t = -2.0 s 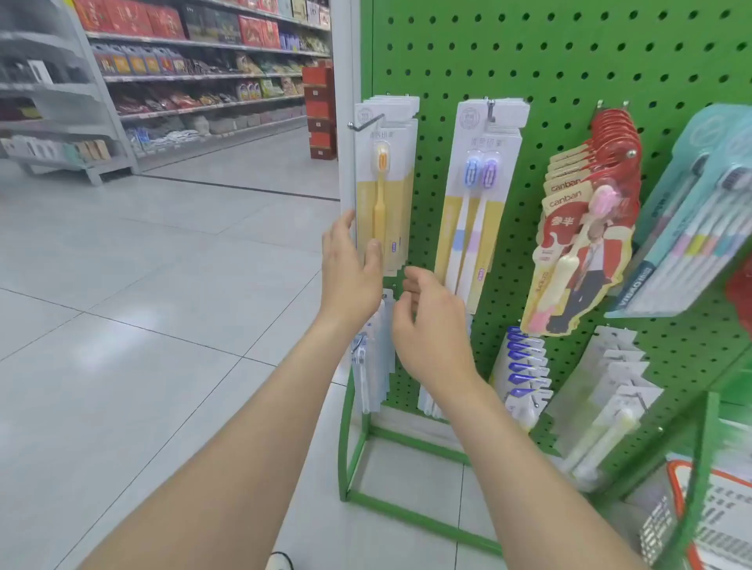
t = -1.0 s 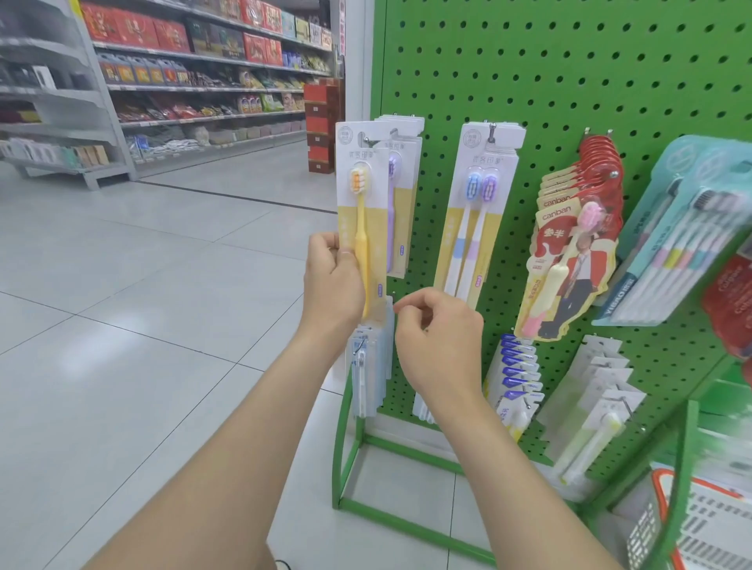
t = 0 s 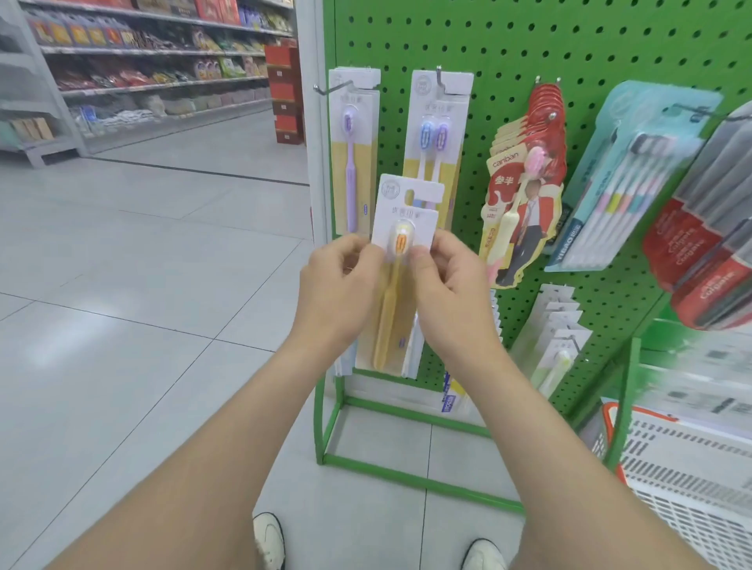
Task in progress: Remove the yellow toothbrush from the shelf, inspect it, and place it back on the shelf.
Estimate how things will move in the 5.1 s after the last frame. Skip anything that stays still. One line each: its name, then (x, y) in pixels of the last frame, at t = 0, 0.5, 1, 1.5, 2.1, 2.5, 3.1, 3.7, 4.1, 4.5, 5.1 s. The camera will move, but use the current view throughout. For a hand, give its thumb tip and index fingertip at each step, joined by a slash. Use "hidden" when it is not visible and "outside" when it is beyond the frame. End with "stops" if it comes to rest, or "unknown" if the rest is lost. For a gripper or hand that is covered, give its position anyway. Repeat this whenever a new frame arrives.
yellow toothbrush pack: (395, 276) (375, 351) (372, 339) (369, 320) (347, 275) (325, 261) (323, 263) (370, 316) (365, 332) (359, 335) (373, 317)
left hand: (376, 253)/(382, 277) (385, 257)/(403, 279) (355, 247)/(380, 262) (328, 252)/(350, 263) (303, 247)/(318, 251) (295, 212)/(316, 245) (317, 240)/(315, 243) (375, 277)/(375, 282) (368, 276)/(379, 275) (380, 272)/(392, 277) (381, 282)/(384, 267)
right hand: (419, 249)/(405, 261) (419, 261)/(404, 279) (397, 285)/(391, 294) (382, 305)/(373, 313) (401, 301)/(385, 293) (396, 277)/(375, 298) (394, 336)/(386, 313) (388, 308)/(382, 306) (403, 281)/(395, 282) (421, 261)/(397, 287) (405, 291)/(392, 292)

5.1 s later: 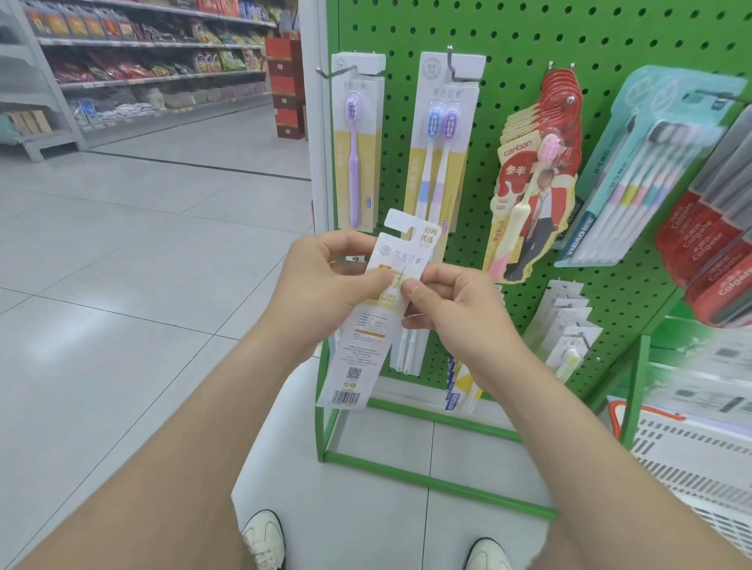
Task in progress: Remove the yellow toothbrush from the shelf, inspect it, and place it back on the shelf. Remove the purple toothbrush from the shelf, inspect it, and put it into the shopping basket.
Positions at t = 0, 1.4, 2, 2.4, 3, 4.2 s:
yellow toothbrush pack: (378, 313) (376, 293) (448, 347) (553, 391) (720, 469) hidden
left hand: (387, 276)/(390, 261) (349, 261)/(333, 248) (427, 279)/(430, 258) (561, 338)/(534, 355) (700, 428)/(707, 436) (552, 338)/(548, 357)
right hand: (411, 286)/(397, 286) (386, 318)/(392, 276) (462, 377)/(444, 378) (559, 406)/(533, 395) (726, 469)/(719, 468) (559, 374)/(556, 394)

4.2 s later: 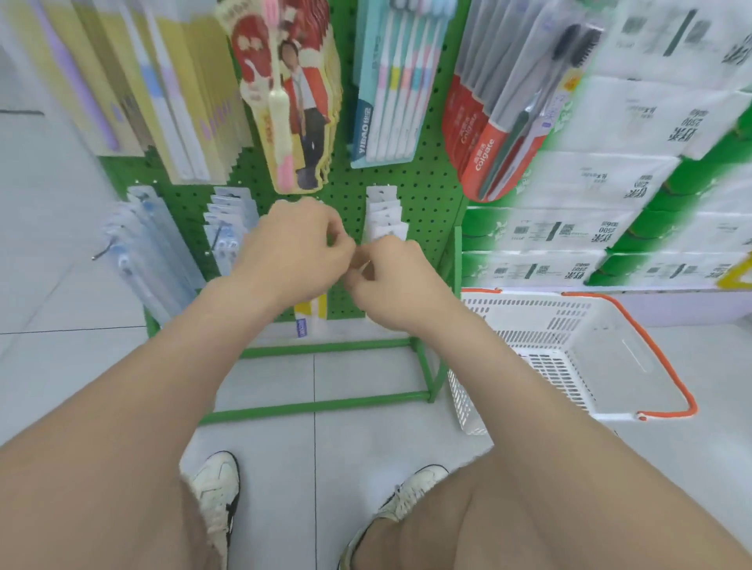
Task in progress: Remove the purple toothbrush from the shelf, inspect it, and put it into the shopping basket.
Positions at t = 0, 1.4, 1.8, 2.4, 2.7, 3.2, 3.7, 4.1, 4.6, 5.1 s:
purple toothbrush pack: (73, 73) (42, 43) outside outside (122, 223) (170, 266) (165, 273) (153, 262) (174, 263) (167, 276)
left hand: (340, 238)/(341, 258) (49, 126)/(64, 136) (1, 100)/(51, 111) outside (100, 163)/(138, 172) (159, 171)/(183, 191) (157, 150)/(198, 186) (115, 137)/(161, 166) (136, 185)/(167, 189) (140, 201)/(165, 204)
right hand: (357, 272)/(357, 291) (104, 126)/(100, 106) (81, 121)/(74, 93) (103, 215)/(84, 224) (148, 179)/(139, 196) (201, 176)/(204, 219) (213, 151)/(195, 179) (165, 198)/(172, 203) (159, 183)/(181, 203) (160, 199)/(176, 215)

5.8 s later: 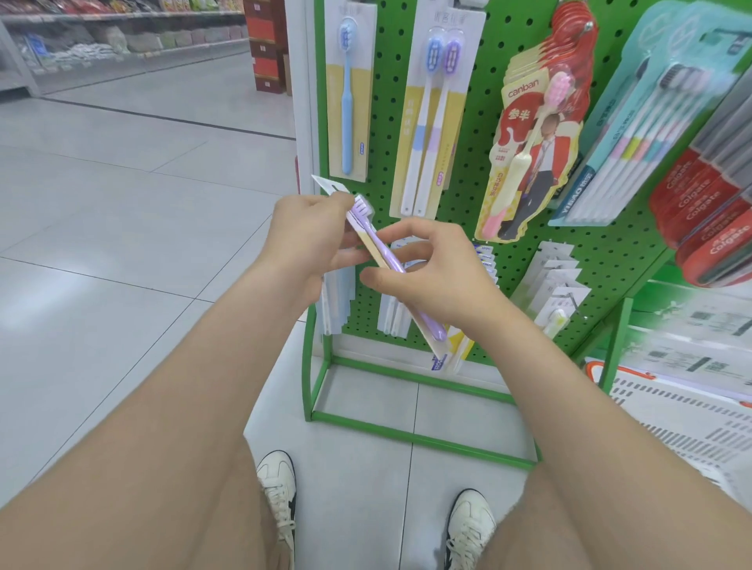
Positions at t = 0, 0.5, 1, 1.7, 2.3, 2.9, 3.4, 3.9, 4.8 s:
purple toothbrush pack: (388, 264) (376, 266) (357, 258) (328, 220) (374, 262) (375, 281) (371, 303) (376, 320) (543, 313)
left hand: (346, 211)/(359, 222) (356, 209)/(329, 206) (332, 197)/(304, 201) (328, 212)/(319, 208) (347, 248)/(350, 238) (363, 233)/(363, 235) (359, 238)/(372, 239) (393, 244)/(412, 232) (593, 241)/(599, 246)
right hand: (366, 275)/(375, 249) (383, 262)/(367, 259) (383, 307)/(375, 292) (400, 280)/(381, 263) (389, 254)/(381, 250) (372, 288)/(376, 268) (385, 267)/(383, 270) (438, 232)/(426, 228) (588, 269)/(571, 282)

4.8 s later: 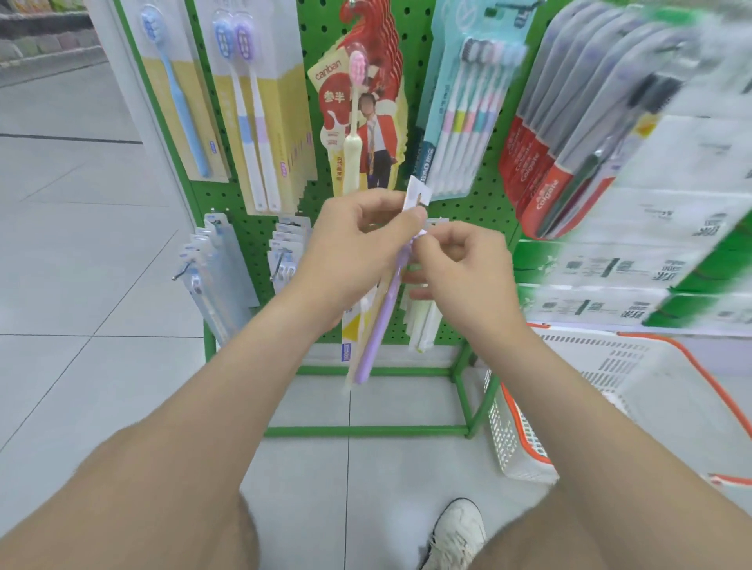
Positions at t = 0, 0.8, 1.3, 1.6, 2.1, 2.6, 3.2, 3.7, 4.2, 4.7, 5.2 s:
purple toothbrush pack: (387, 288) (384, 268) (387, 249) (396, 254) (388, 285) (385, 280) (372, 291) (381, 288) (383, 292) (404, 294) (444, 315)
left hand: (413, 212)/(422, 216) (388, 225)/(404, 234) (369, 244)/(389, 236) (395, 259)/(411, 264) (375, 216)/(384, 231) (372, 215)/(388, 233) (365, 210)/(379, 233) (378, 233)/(372, 245) (384, 240)/(380, 246) (437, 281)/(404, 237) (446, 294)/(459, 293)
right hand: (418, 239)/(409, 254) (432, 208)/(449, 216) (425, 217)/(432, 203) (416, 210)/(431, 222) (406, 238)/(406, 245) (408, 252)/(406, 242) (393, 255)/(394, 255) (378, 335)/(370, 323) (382, 341)/(371, 327) (411, 373)/(384, 328) (449, 347)/(458, 349)

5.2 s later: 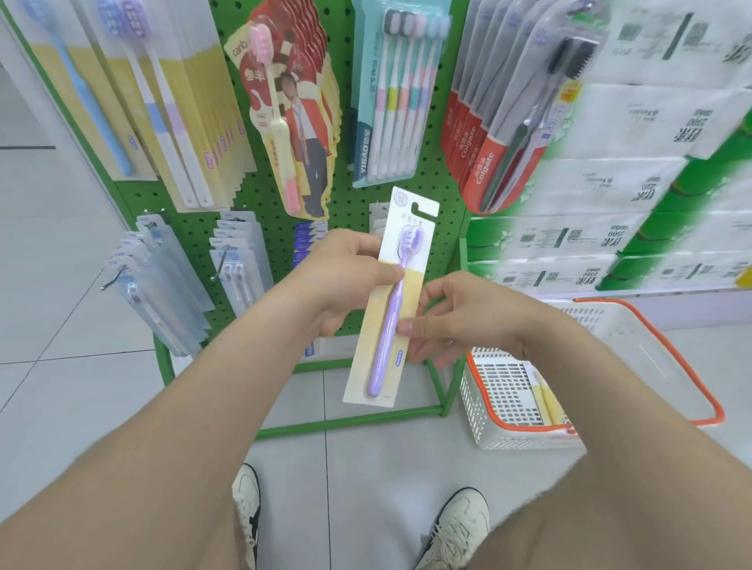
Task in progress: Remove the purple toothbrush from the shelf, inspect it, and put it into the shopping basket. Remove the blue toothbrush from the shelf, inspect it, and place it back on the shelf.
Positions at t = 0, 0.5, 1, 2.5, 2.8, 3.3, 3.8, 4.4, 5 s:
purple toothbrush pack: (392, 297) (484, 335) (551, 380) hidden hidden hidden hidden hidden hidden
blue toothbrush pack: (80, 87) (80, 87) (80, 87) (80, 87) (80, 87) (65, 73) (9, 67) (50, 211) (194, 293)
left hand: (393, 276)/(406, 273) (477, 314)/(487, 301) (485, 338)/(489, 351) (61, 169)/(86, 184) (76, 222)/(85, 242) (66, 239)/(86, 250) outside/(4, 203) outside (191, 202)/(211, 217)
right hand: (398, 329)/(411, 330) (481, 345)/(473, 342) (539, 372)/(553, 368) (165, 202)/(136, 188) (96, 161)/(111, 132) (91, 123)/(104, 104) (52, 95)/(43, 89) (88, 211)/(75, 220) (231, 208)/(234, 230)

